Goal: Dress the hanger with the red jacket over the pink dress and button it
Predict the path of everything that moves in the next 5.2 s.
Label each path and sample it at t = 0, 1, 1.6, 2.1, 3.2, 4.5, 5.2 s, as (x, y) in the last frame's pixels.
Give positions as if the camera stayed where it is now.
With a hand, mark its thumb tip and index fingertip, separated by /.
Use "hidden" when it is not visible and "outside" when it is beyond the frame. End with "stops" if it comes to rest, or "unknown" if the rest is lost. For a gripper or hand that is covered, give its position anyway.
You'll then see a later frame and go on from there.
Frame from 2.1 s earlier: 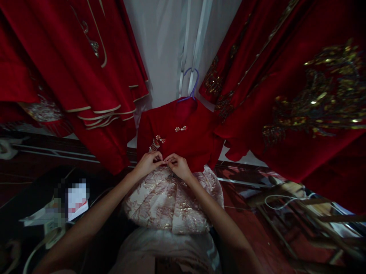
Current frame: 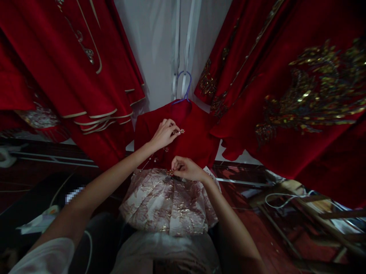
red jacket with gold clasps: (178, 139) (178, 125) (180, 125) (209, 162) stops
pink brocade dress: (169, 200) (169, 200) (169, 200) (172, 180) (173, 188) (171, 185) (168, 176)
left hand: (180, 133)/(180, 131) (161, 125)/(157, 131) (150, 121)/(146, 118) (147, 118)/(150, 117) (172, 140)/(173, 141) (149, 126)/(151, 130) (147, 113)/(150, 118)
right hand: (173, 173)/(173, 169) (187, 124)/(202, 120) (205, 115)/(212, 124) (210, 124)/(216, 129) (208, 142)/(206, 143) (216, 117)/(214, 117) (215, 115)/(214, 117)

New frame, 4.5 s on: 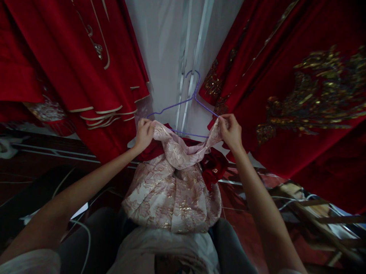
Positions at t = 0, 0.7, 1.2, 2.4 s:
pink brocade dress: (175, 183) (171, 166) (175, 152) (185, 150)
left hand: (154, 124)/(156, 128) (153, 111)/(156, 116) (162, 112)/(161, 120) (161, 112)/(160, 122)

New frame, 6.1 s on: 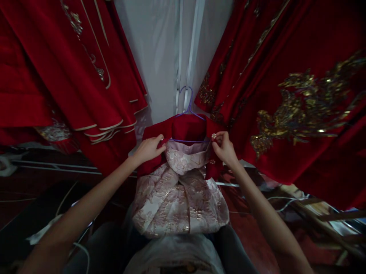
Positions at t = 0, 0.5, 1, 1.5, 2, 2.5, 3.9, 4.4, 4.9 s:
red jacket with gold clasps: (183, 135) (183, 137) (182, 140) (181, 139) (180, 139) (182, 142) (178, 142) stops
left hand: (165, 146)/(164, 142) (183, 141)/(179, 137) (183, 144)/(183, 142) (184, 145)/(184, 144) (181, 140)/(184, 142) unknown
right hand: (214, 142)/(217, 136) (192, 144)/(195, 134) (186, 142)/(188, 140) (186, 143)/(187, 140) (185, 152)/(190, 140) (187, 162)/(185, 159) (170, 153)/(169, 152) stops

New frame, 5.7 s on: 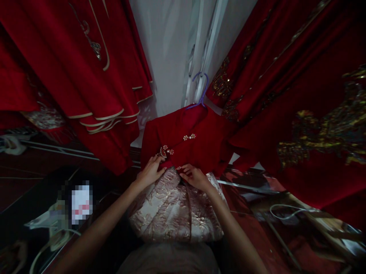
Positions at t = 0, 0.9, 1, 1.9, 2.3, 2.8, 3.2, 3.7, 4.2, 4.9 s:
left hand: (165, 167)/(165, 161) (163, 171)/(165, 168) (163, 171)/(165, 167) (163, 170)/(163, 168) (163, 170)/(163, 168) (164, 165)/(163, 164) stops
right hand: (182, 174)/(182, 169) (176, 171)/(177, 170) (175, 171)/(176, 171) (165, 163)/(165, 162) (166, 165)/(166, 163) (167, 166)/(166, 165) (167, 166)/(167, 165) (168, 163)/(168, 161) stops

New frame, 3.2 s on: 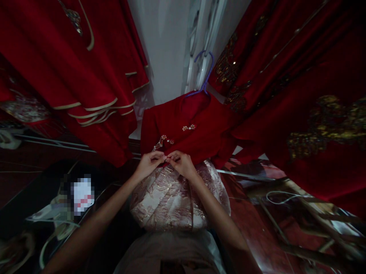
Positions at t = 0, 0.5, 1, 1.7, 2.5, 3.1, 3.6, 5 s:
left hand: (166, 159)/(165, 156) (167, 159)/(167, 157) (166, 158)/(165, 156) (166, 160)/(166, 157) (168, 160)/(165, 156) (168, 161)/(166, 160) (172, 155)/(170, 155) (168, 140)/(170, 141)
right hand: (168, 159)/(168, 158) (169, 156)/(169, 154) (169, 156)/(169, 155) (168, 157)/(169, 155) (176, 163)/(173, 157) (173, 163)/(171, 157) (177, 170)/(178, 165) (188, 170)/(189, 167)

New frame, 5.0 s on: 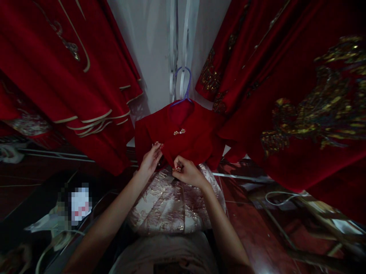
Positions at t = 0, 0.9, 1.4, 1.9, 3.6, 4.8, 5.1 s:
red jacket with gold clasps: (178, 135) (179, 139) (180, 139) (180, 138) (180, 124) (149, 150) (149, 150)
pink brocade dress: (175, 199) (175, 199) (175, 199) (175, 199) (175, 199) (177, 183) (178, 183)
left hand: (158, 145)/(160, 146) (178, 140)/(184, 127) (179, 138)/(182, 135) (184, 137)/(184, 135) (157, 123)/(156, 121) (152, 122)/(154, 123) (141, 129)/(141, 133)
right hand: (176, 172)/(176, 169) (183, 183)/(184, 179) (184, 182)/(185, 178) (182, 181)/(184, 178) (206, 120)/(217, 116) (227, 121)/(224, 119) (233, 133)/(231, 134)

